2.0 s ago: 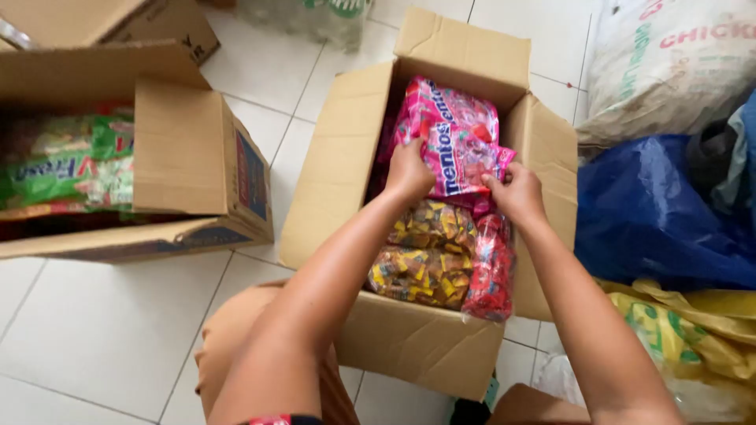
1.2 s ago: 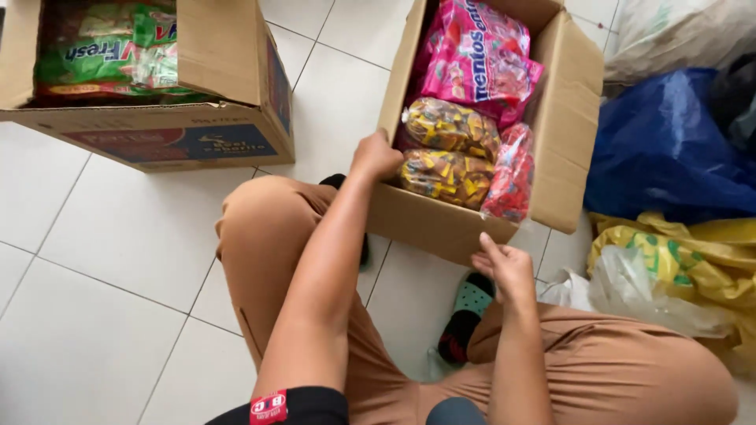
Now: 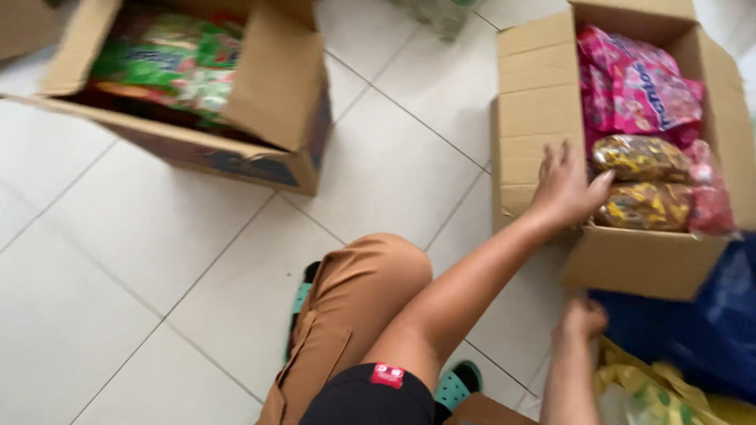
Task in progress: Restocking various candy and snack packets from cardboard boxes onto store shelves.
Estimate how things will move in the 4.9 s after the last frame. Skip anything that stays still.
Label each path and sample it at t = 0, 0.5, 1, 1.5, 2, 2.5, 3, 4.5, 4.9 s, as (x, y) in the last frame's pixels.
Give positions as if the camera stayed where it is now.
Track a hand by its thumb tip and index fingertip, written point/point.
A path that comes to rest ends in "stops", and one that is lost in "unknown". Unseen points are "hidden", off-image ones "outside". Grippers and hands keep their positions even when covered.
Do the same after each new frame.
cardboard box of assorted candy: (632, 148) outside stops
cardboard box of V Fresh packets: (189, 89) (290, 67) (300, 98) (310, 87) (335, 150) (470, 280) (575, 301) (687, 339) (687, 339)
green V Fresh packet: (213, 73) (213, 73) (213, 73) (213, 73) (213, 73) (213, 73) (213, 73) (706, 367) (695, 374)
left hand: (611, 176)/(563, 141) (265, 87)/(155, 74) (293, 194)/(282, 133) (320, 153)/(322, 160) (353, 234)/(357, 230) (411, 274)/(350, 201) (484, 236)/(487, 245) (667, 371)/(654, 337) (656, 385)/(677, 341)
right hand: (571, 292)/(578, 297) (403, 127)/(418, 120) (435, 119)/(450, 86) (403, 156)/(399, 165) (437, 240)/(436, 243) (567, 396)/(564, 394) outside (703, 398)/(708, 399) (683, 411)/(688, 413)

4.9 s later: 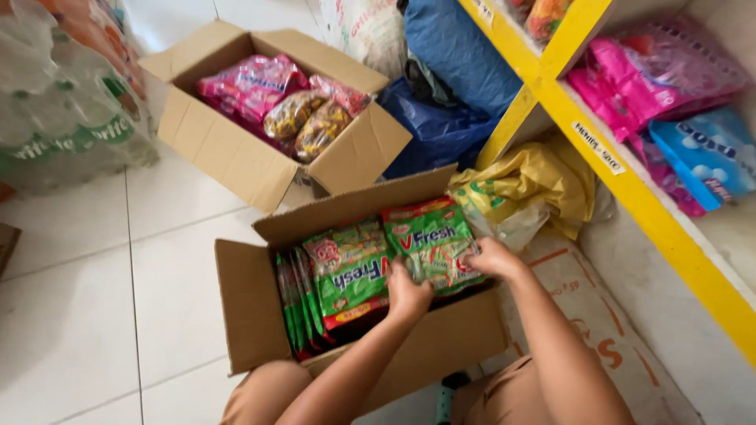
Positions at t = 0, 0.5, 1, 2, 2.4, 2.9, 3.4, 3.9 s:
green V Fresh packet: (435, 246) (440, 243) (431, 251) (429, 284) (483, 238) outside hidden hidden
left hand: (428, 279)/(398, 252) (425, 262)/(415, 250) (424, 281)/(408, 256) (407, 298)/(387, 230) (465, 230)/(460, 68) outside unknown
right hand: (466, 261)/(471, 256) (472, 242)/(467, 245) (464, 282)/(469, 241) (465, 313)/(483, 267) (583, 292)/(681, 214) unknown

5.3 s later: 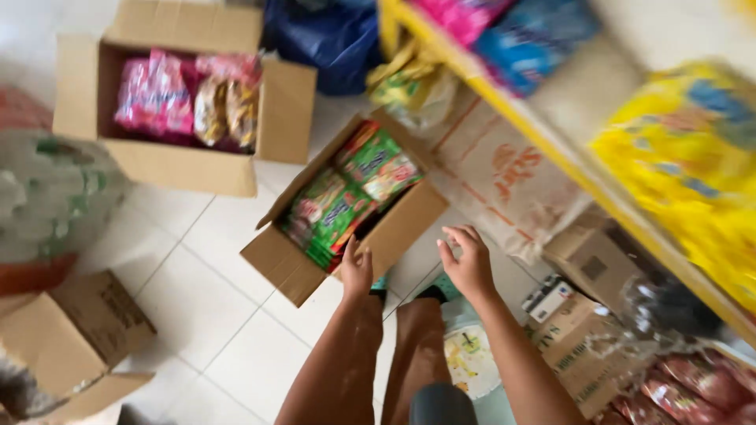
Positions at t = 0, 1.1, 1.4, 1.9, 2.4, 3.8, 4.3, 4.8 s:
green V Fresh packet: (380, 163) (388, 190) (388, 190) (554, 210) outside hidden hidden hidden
green V Fresh packet: (331, 213) (331, 213) (331, 213) (331, 213) (331, 213) (331, 213) (331, 213) (344, 193)
left hand: (368, 248)/(353, 236) (396, 230)/(386, 230) (388, 240)/(379, 228) (452, 252)/(446, 222) outside (475, 213)/(466, 195) (347, 241)/(329, 236) (359, 222)/(337, 225)
right hand: (441, 241)/(445, 227) (417, 201)/(419, 193) (423, 217)/(429, 203) (524, 282)/(584, 251) outside (693, 246)/(721, 231) (390, 208)/(387, 195) (372, 197)/(369, 179)

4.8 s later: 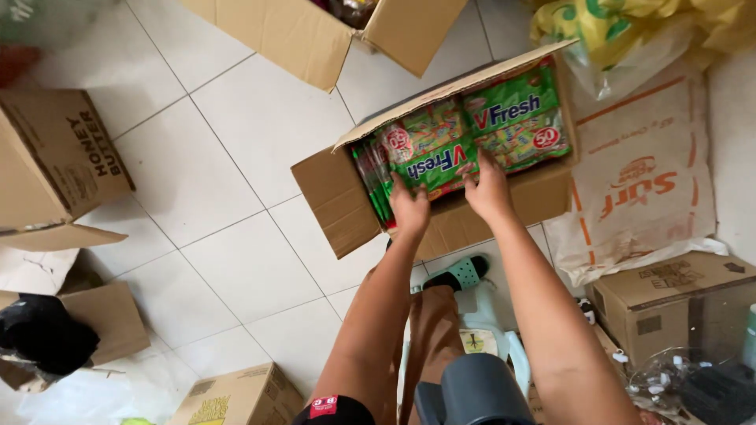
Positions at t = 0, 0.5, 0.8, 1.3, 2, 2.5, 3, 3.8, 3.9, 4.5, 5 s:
green V Fresh packet: (430, 148) (428, 159) (465, 205) outside outside outside outside stops
green V Fresh packet: hidden hidden (459, 130) (459, 130) (459, 130) (459, 130) (459, 130) (459, 130) (459, 130) (443, 104) (477, 156)
left hand: (423, 185)/(391, 171) (426, 189)/(405, 176) (445, 218)/(436, 195) outside unknown
right hand: (465, 172)/(475, 144) (469, 182)/(470, 177) (508, 229)/(506, 226) outside outside outside outside (619, 261)/(651, 240) (559, 212)/(581, 188) (471, 142)/(488, 113) (509, 179)/(516, 156)

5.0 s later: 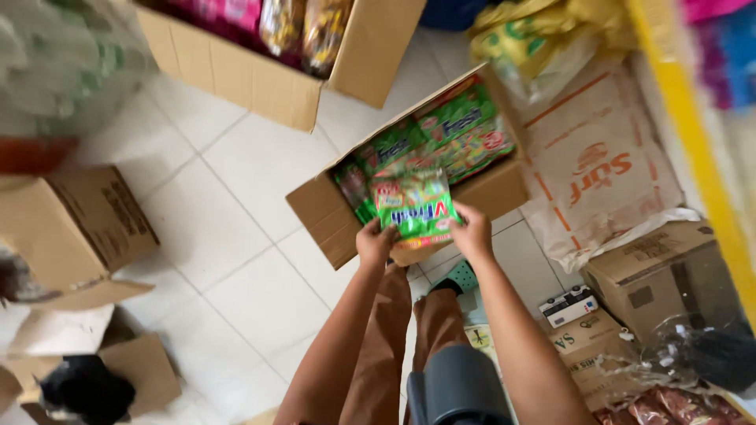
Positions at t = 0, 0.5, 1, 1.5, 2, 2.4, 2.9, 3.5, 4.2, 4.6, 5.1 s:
green V Fresh packet: (415, 207) (575, 286) outside hidden hidden hidden hidden hidden hidden hidden hidden
green V Fresh packet: (390, 151) (390, 151) (390, 151) (390, 151) (390, 151) (390, 151) (390, 151) (390, 151) (411, 164) (443, 187) outside
left hand: (392, 224)/(389, 217) (473, 259)/(468, 237) outside unknown
right hand: (449, 219)/(450, 200) (580, 310)/(596, 285) outside outside outside outside outside (448, 204)/(455, 182) (437, 185)/(445, 170) (460, 214)/(465, 202) (686, 361)/(717, 358)

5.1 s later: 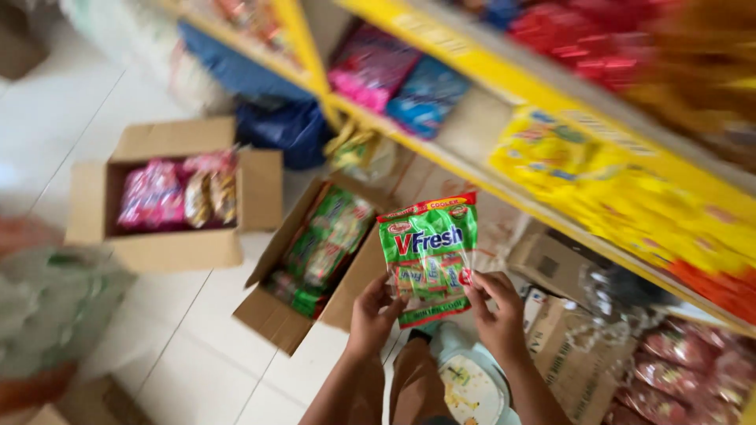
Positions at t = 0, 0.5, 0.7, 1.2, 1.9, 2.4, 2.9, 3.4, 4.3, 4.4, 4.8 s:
green V Fresh packet: (430, 260) outside outside outside outside hidden hidden hidden hidden hidden hidden
green V Fresh packet: (311, 260) (311, 260) (311, 260) (311, 260) (311, 260) (311, 260) (311, 260) (321, 262) (316, 270) (313, 273) (317, 293)
left hand: (404, 299)/(393, 268) (623, 280)/(639, 232) (689, 185)/(727, 138) (719, 63)/(695, 43) (673, 251)/(695, 192) (381, 296)/(345, 280) (324, 313)/(317, 313) (339, 283)/(335, 285) (331, 288)/(328, 288) (326, 290)/(322, 291) (327, 321)/(321, 315)
right hand: (467, 287)/(471, 273) (726, 313)/(755, 308) outside outside outside (446, 240)/(447, 223) (327, 280)/(323, 268) (350, 275)/(345, 260) (346, 266)/(349, 261) (345, 266)/(348, 257) (353, 290)/(347, 276)

